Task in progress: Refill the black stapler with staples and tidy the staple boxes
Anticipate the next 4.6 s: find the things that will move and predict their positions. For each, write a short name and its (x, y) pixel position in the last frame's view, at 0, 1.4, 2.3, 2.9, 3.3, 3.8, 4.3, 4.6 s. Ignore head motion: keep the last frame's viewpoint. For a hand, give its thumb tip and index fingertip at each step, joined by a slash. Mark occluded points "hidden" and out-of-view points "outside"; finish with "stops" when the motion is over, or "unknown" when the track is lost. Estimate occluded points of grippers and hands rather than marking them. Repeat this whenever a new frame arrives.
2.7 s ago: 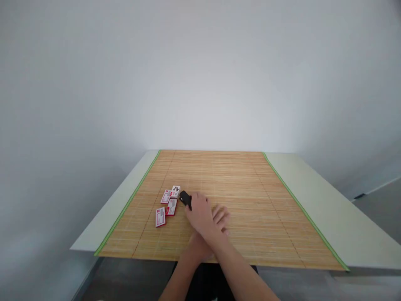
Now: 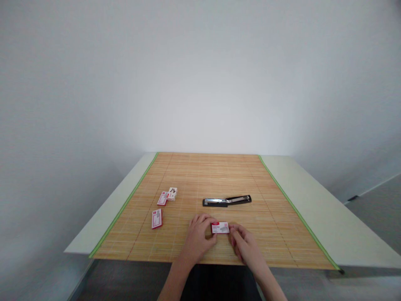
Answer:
black stapler: (226, 201) (226, 201) (226, 201) (226, 201) (226, 201) (225, 213) stops
strip of metal staples: hidden hidden (226, 223) (224, 225) (223, 224) (217, 213) stops
left hand: (215, 234)/(219, 224) (209, 234)/(210, 224) (209, 235)/(209, 223) (216, 236)/(216, 223) (207, 210)/(205, 201) (210, 219)/(210, 210) stops
right hand: (230, 227)/(227, 231) (217, 227)/(217, 228) (229, 225)/(230, 227) (231, 234)/(228, 229) (227, 229)/(222, 218) (220, 216)/(219, 214) (216, 216)/(214, 214) (222, 217)/(221, 216)

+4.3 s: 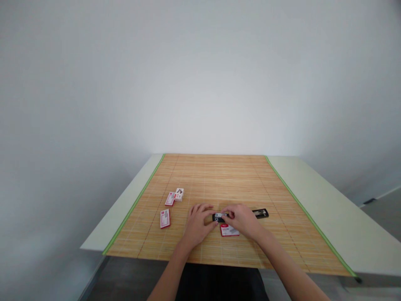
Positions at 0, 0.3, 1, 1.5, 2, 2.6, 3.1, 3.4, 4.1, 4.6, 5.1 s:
black stapler: (233, 217) (234, 216) (239, 216) (222, 215) (239, 218) (237, 222) (232, 222) stops
red and white staple box: (230, 230) (230, 230) (230, 230) (230, 230) (229, 230) (219, 225) (223, 228) (224, 228) hidden hidden hidden
red and white staple box: (165, 218) (165, 218) (165, 218) (165, 218) (165, 218) (165, 218) (165, 218) (165, 218) (223, 226) stops
red and white staple box: (170, 199) (170, 199) (170, 199) (170, 199) (170, 199) (170, 199) (170, 199) (170, 199) (170, 199) (170, 199) (205, 218)
left hand: (218, 223)/(218, 214) (217, 223)/(219, 213) (217, 223)/(219, 213) (217, 223)/(219, 214) (231, 239)/(231, 216) (225, 241)/(221, 218) (228, 243)/(219, 212) (171, 223)/(164, 205) (227, 241)/(227, 218) (173, 204)/(173, 190) (204, 229)/(205, 209)
right hand: (223, 217)/(221, 216) (230, 219)/(229, 218) (264, 217)/(260, 206) (224, 218)/(219, 213) (237, 208)/(236, 200) (236, 211)/(233, 204) (235, 210)/(234, 202) (241, 211)/(237, 203) (233, 214)/(232, 206) stops

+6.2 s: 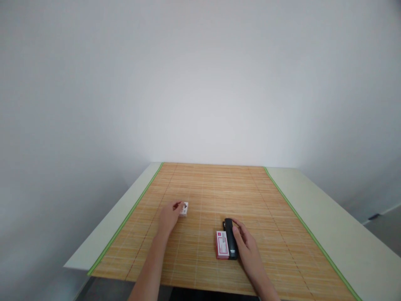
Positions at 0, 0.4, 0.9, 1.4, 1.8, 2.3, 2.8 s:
black stapler: (231, 239) (231, 239) (230, 238) (234, 238) (270, 233) (281, 232) (281, 231)
red and white staple box: (222, 244) (222, 244) (223, 243) (228, 244) (265, 237) (276, 235) (275, 236)
small white staple box with a dark picture: (184, 208) (215, 220) (219, 222) (223, 223) (256, 218) (266, 217) (265, 217)
left hand: (184, 203)/(184, 202) (213, 213)/(213, 214) (213, 224)/(214, 217) (227, 232)/(221, 221) (269, 234)/(255, 215) (278, 234)/(271, 216) (278, 236)/(274, 217)
right hand: (236, 228)/(232, 220) (227, 256)/(235, 231) (228, 257)/(231, 233) (233, 258)/(233, 234) (269, 252)/(268, 231) (280, 248)/(278, 232) (280, 250)/(278, 232)

